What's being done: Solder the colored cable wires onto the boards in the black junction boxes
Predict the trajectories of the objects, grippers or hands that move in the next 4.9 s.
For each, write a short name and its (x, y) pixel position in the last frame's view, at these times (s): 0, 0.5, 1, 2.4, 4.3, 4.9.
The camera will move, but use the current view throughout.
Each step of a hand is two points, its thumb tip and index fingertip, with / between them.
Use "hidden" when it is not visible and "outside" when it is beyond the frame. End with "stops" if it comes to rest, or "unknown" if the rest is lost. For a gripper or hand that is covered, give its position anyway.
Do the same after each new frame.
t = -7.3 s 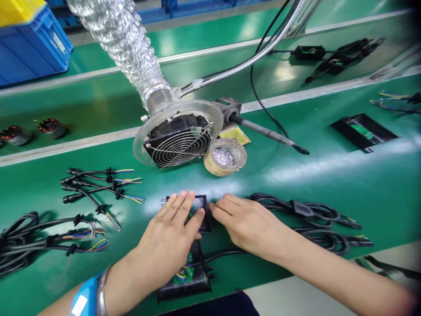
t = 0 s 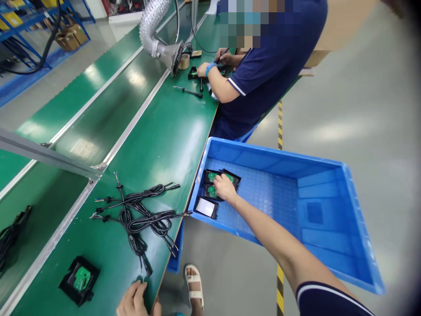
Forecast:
black junction box with green board: (212, 177) (168, 231) outside outside outside outside
black junction box with green board: (212, 191) (170, 251) outside outside outside outside

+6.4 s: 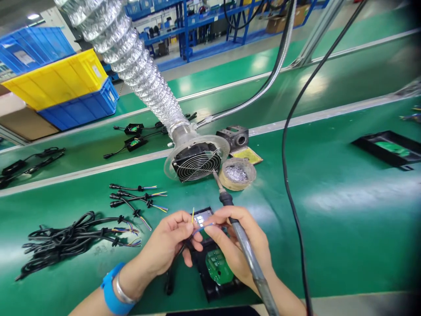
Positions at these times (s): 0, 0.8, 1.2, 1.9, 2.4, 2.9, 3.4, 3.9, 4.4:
soldering iron: (242, 239) (243, 257) (243, 248) (261, 239) (254, 221) (251, 221) (249, 222) (238, 236) (253, 235)
short black cable with colored wires: (180, 249) (175, 256) (181, 246) (165, 233) (170, 234) (170, 234) (170, 234) (168, 233) (169, 229)
left hand: (198, 224)/(194, 229) (198, 227)/(194, 232) (203, 230)/(203, 232) (189, 220)/(191, 226) (187, 224)/(191, 221) (183, 225)/(190, 222) (184, 227)/(191, 223) (185, 226)/(191, 222) (192, 225)/(194, 230)
right hand: (210, 226)/(216, 219) (214, 249)/(216, 248) (218, 250)/(217, 248) (248, 242)/(229, 220) (236, 225)/(222, 219) (237, 226)/(222, 219) (237, 226)/(221, 220) (239, 242)/(224, 232) (249, 240)/(233, 226)

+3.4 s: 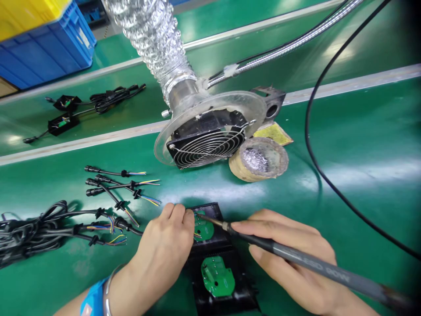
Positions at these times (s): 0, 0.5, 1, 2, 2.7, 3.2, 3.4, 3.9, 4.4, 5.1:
soldering iron: (289, 255) (270, 281) (298, 284) (291, 272) (284, 284) (287, 298) (302, 292) (309, 290) (292, 285) (290, 285)
left hand: (178, 225)/(186, 220) (178, 224)/(187, 218) (189, 226)/(191, 231) (184, 222)/(192, 224) (187, 224)/(195, 220) (188, 224)/(194, 222) (189, 226)/(195, 222) (195, 224)/(196, 230) stops
right hand: (254, 239)/(232, 231) (254, 262)/(235, 250) (273, 266)/(253, 247) (260, 259)/(240, 240) (266, 268)/(244, 252) (272, 279)/(254, 263) (286, 278)/(267, 258) (282, 274)/(267, 256) (269, 271)/(248, 253) (272, 270)/(251, 254)

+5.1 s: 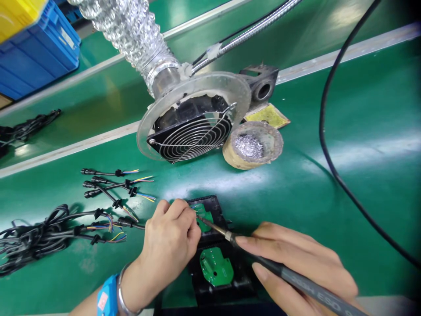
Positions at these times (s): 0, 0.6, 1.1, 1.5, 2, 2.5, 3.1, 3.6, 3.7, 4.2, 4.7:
soldering iron: (282, 271) (292, 295) (235, 253) (243, 266) (295, 314) outside outside outside outside (310, 315) outside
short black cable with colored wires: (157, 225) (153, 226) (149, 220) stops
short black cable with colored wires: (109, 174) (109, 174) (109, 174) (63, 191) (171, 278) (181, 286) (158, 260) (157, 252) (157, 252) (156, 253) (151, 256)
left hand: (190, 216)/(193, 221) (189, 217)/(191, 224) (150, 194)/(158, 189) (76, 194)/(83, 188) (224, 293)/(208, 271) (220, 290)/(212, 274) (195, 252)/(200, 257) (187, 244)/(196, 240) (187, 244)/(196, 240) (186, 245)/(195, 237) (184, 248)/(193, 244)
right hand: (265, 257)/(242, 244) (280, 278)/(261, 263) (216, 243)/(203, 233) (214, 241)/(205, 233) (227, 271)/(239, 262) (229, 277)/(244, 271) (260, 304)/outside (281, 294)/(261, 287) (277, 291)/(257, 284) (276, 293)/(254, 285) (268, 308)/(249, 306)

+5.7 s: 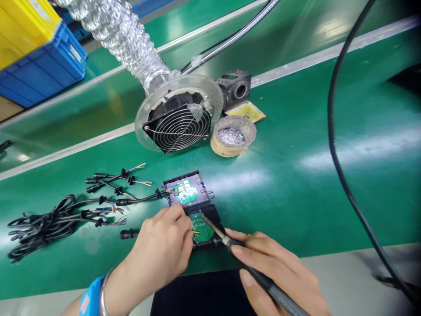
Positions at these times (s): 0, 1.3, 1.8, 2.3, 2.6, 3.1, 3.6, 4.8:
soldering iron: (263, 281) (274, 274) (273, 277) (276, 279) (275, 279) (276, 281) (280, 281) (267, 285)
short black cable with colored wires: (158, 233) (157, 230) (159, 229) (161, 229) (162, 229) (161, 230) (160, 231) (158, 221)
left hand: (188, 228)/(190, 234) (184, 221)/(194, 222) (184, 219)/(195, 220) (184, 218)/(195, 220) (184, 218)/(196, 221) (189, 221)/(196, 221) (189, 225)/(192, 231) (188, 218)/(189, 225)
right hand: (248, 268)/(235, 254) (251, 259)/(236, 248) (251, 262)/(237, 250) (252, 266)/(239, 253) (252, 265)/(237, 252) (252, 267)/(238, 253) (255, 267)/(241, 251) (249, 263)/(234, 258)

